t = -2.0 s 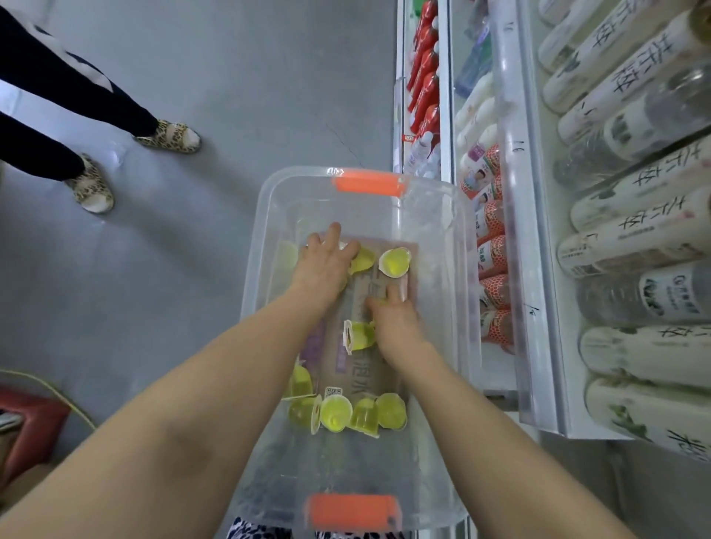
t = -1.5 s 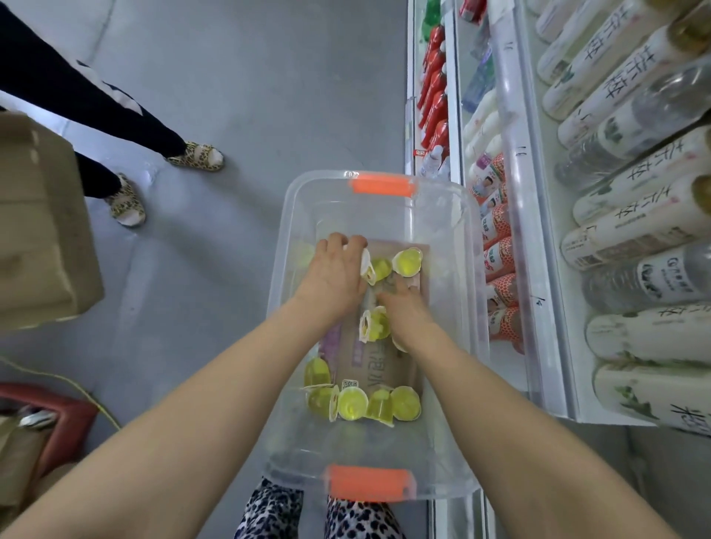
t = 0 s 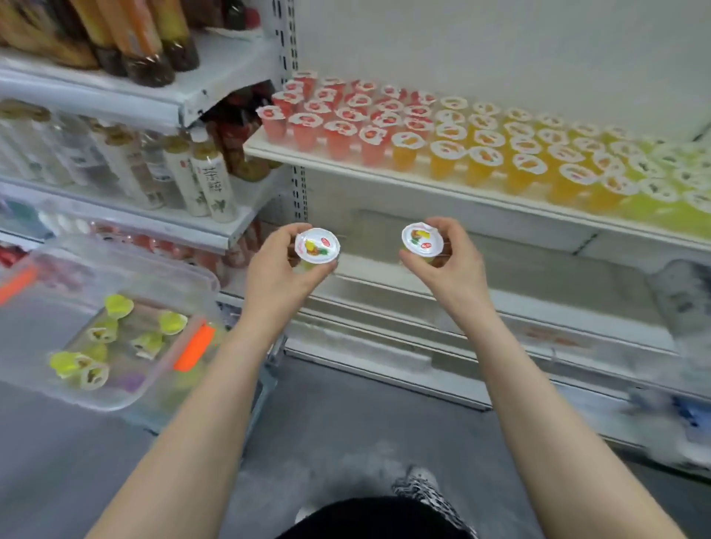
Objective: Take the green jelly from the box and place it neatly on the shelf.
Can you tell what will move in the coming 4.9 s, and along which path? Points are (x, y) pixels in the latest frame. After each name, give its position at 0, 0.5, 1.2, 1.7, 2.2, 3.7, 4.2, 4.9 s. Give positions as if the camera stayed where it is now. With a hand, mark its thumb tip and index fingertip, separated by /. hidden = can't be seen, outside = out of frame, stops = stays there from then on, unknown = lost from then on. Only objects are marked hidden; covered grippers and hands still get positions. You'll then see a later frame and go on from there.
green jelly cup: (317, 247) (594, 230) outside outside outside hidden hidden hidden
green jelly cup: (422, 241) (698, 264) outside outside outside stops
left hand: (334, 262)/(313, 232) (609, 251)/(595, 216) outside outside outside (672, 184)/(633, 163) (414, 241)/(379, 220) (127, 341)/(108, 344)
right hand: (401, 253)/(423, 225) (672, 274)/(707, 249) outside outside outside outside/(709, 141) (460, 217)/(440, 183) (184, 292)/(169, 280)

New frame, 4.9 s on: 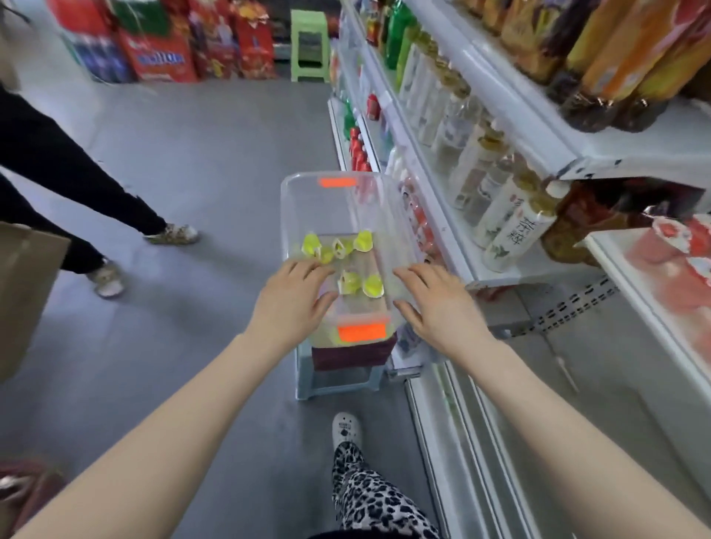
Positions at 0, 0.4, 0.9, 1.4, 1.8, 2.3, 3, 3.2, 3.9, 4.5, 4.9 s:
green jelly cup: (349, 283) (349, 283) (349, 283) (347, 269) (345, 256) (395, 254) outside hidden hidden hidden hidden
green jelly cup: (373, 287) (373, 287) (363, 270) (365, 238) (371, 219) (455, 271) outside hidden hidden hidden hidden
left hand: (334, 292)/(328, 277) (331, 277)/(329, 261) (341, 275)/(337, 262) (338, 295)/(341, 265) (350, 265)/(340, 245) (400, 272)/(400, 240) outside unknown
right hand: (399, 300)/(402, 278) (381, 274)/(369, 264) (372, 268)/(367, 256) (361, 241)/(361, 221) (369, 231)/(376, 217) (436, 277)/(459, 259) outside unknown

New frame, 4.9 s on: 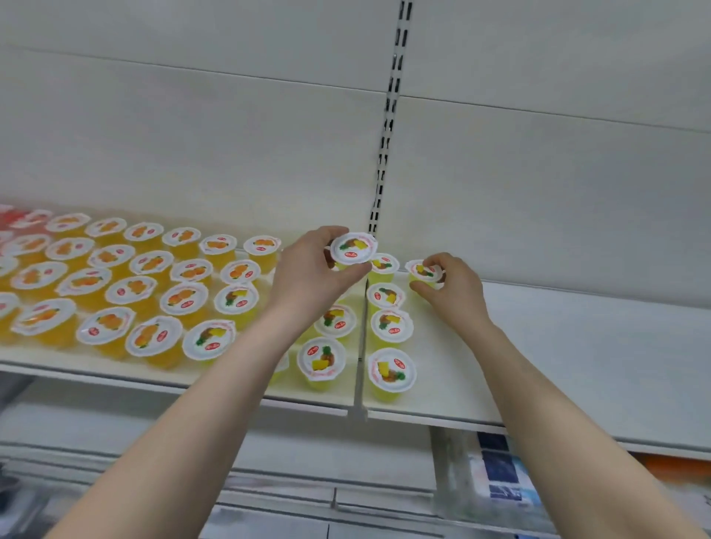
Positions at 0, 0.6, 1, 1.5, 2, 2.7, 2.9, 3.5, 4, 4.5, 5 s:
green jelly cup: (353, 250) (429, 281) (425, 295) stops
left hand: (370, 263)/(352, 234) (444, 299)/(426, 267) (443, 310)/(421, 277) (375, 274)/(365, 238) (150, 316)/(141, 268) outside outside outside outside outside outside
right hand: (413, 284)/(425, 268) (477, 278)/(472, 243) (482, 286)/(475, 251) (428, 263)/(427, 235) (241, 292)/(244, 251) outside outside outside outside outside outside

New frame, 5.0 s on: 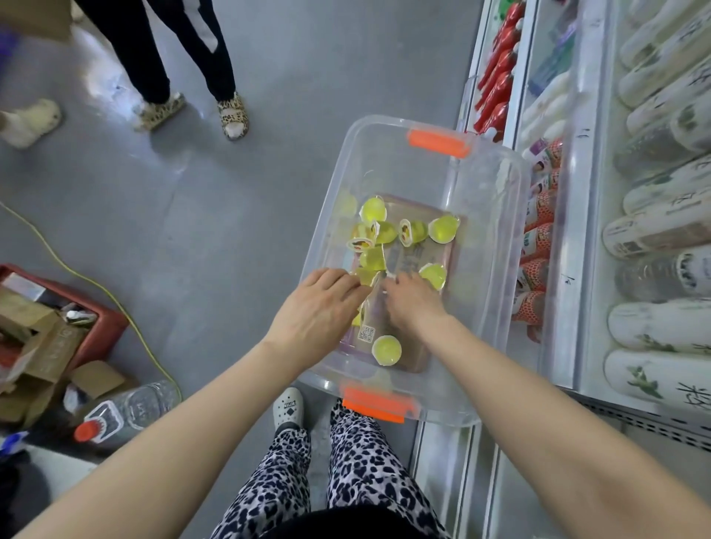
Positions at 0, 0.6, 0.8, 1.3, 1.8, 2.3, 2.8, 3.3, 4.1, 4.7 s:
green jelly cup: (367, 277) (367, 277) (367, 277) (379, 298) (394, 323) outside hidden hidden hidden hidden
green jelly cup: hidden (395, 280) (399, 280) (436, 246) (483, 348) outside hidden hidden hidden hidden
left hand: (348, 309)/(363, 289) (340, 311)/(351, 298) (356, 302)/(369, 277) (383, 295)/(386, 284) (399, 339)/(399, 292) outside unknown
right hand: (392, 298)/(387, 281) (413, 285)/(414, 267) (413, 287)/(416, 265) (429, 259)/(444, 232) (467, 345)/(504, 306) outside unknown

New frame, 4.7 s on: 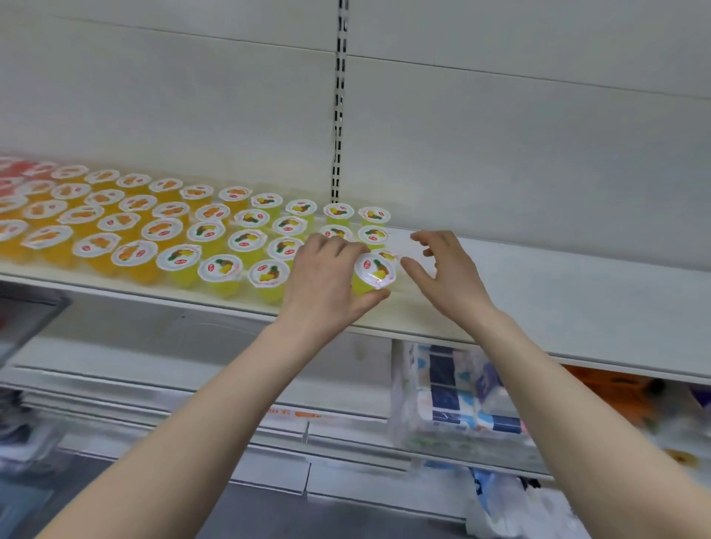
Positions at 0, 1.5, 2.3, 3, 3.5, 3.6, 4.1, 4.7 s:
green jelly cup: hidden (323, 268) (337, 286) stops
green jelly cup: (374, 272) (367, 291) (383, 286) (380, 295) stops
left hand: (388, 291)/(362, 256) (332, 287)/(313, 248) (346, 301)/(326, 268) (339, 292)/(316, 263) (178, 273)/(163, 238) (114, 283)/(96, 245) outside outside
right hand: (404, 258)/(413, 238) (374, 312)/(369, 276) (376, 302)/(376, 272) (380, 289)/(379, 268) (267, 260)/(269, 231) (205, 263)/(209, 231) outside outside

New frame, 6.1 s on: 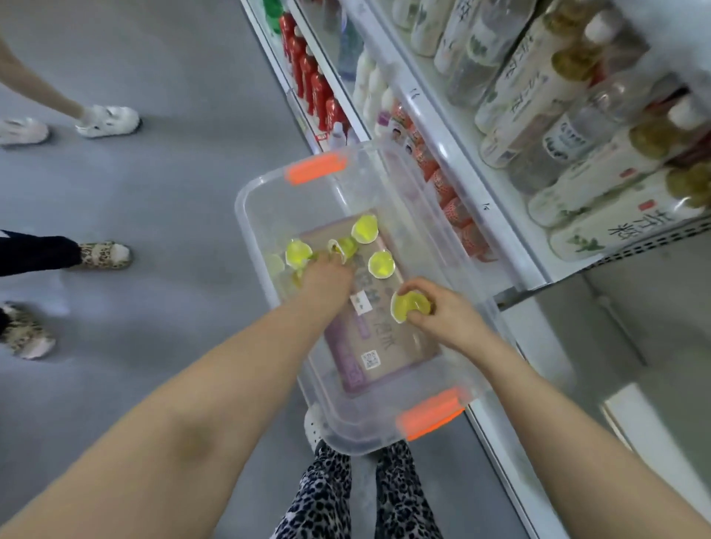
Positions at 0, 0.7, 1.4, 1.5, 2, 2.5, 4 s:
green jelly cup: hidden hidden (643, 433) outside hidden hidden hidden
green jelly cup: (410, 306) (428, 299) outside outside hidden hidden hidden
left hand: (334, 277)/(340, 263) (352, 303)/(358, 279) (645, 473)/(648, 414) outside unknown
right hand: (409, 317)/(400, 296) (417, 311)/(424, 285) outside outside unknown

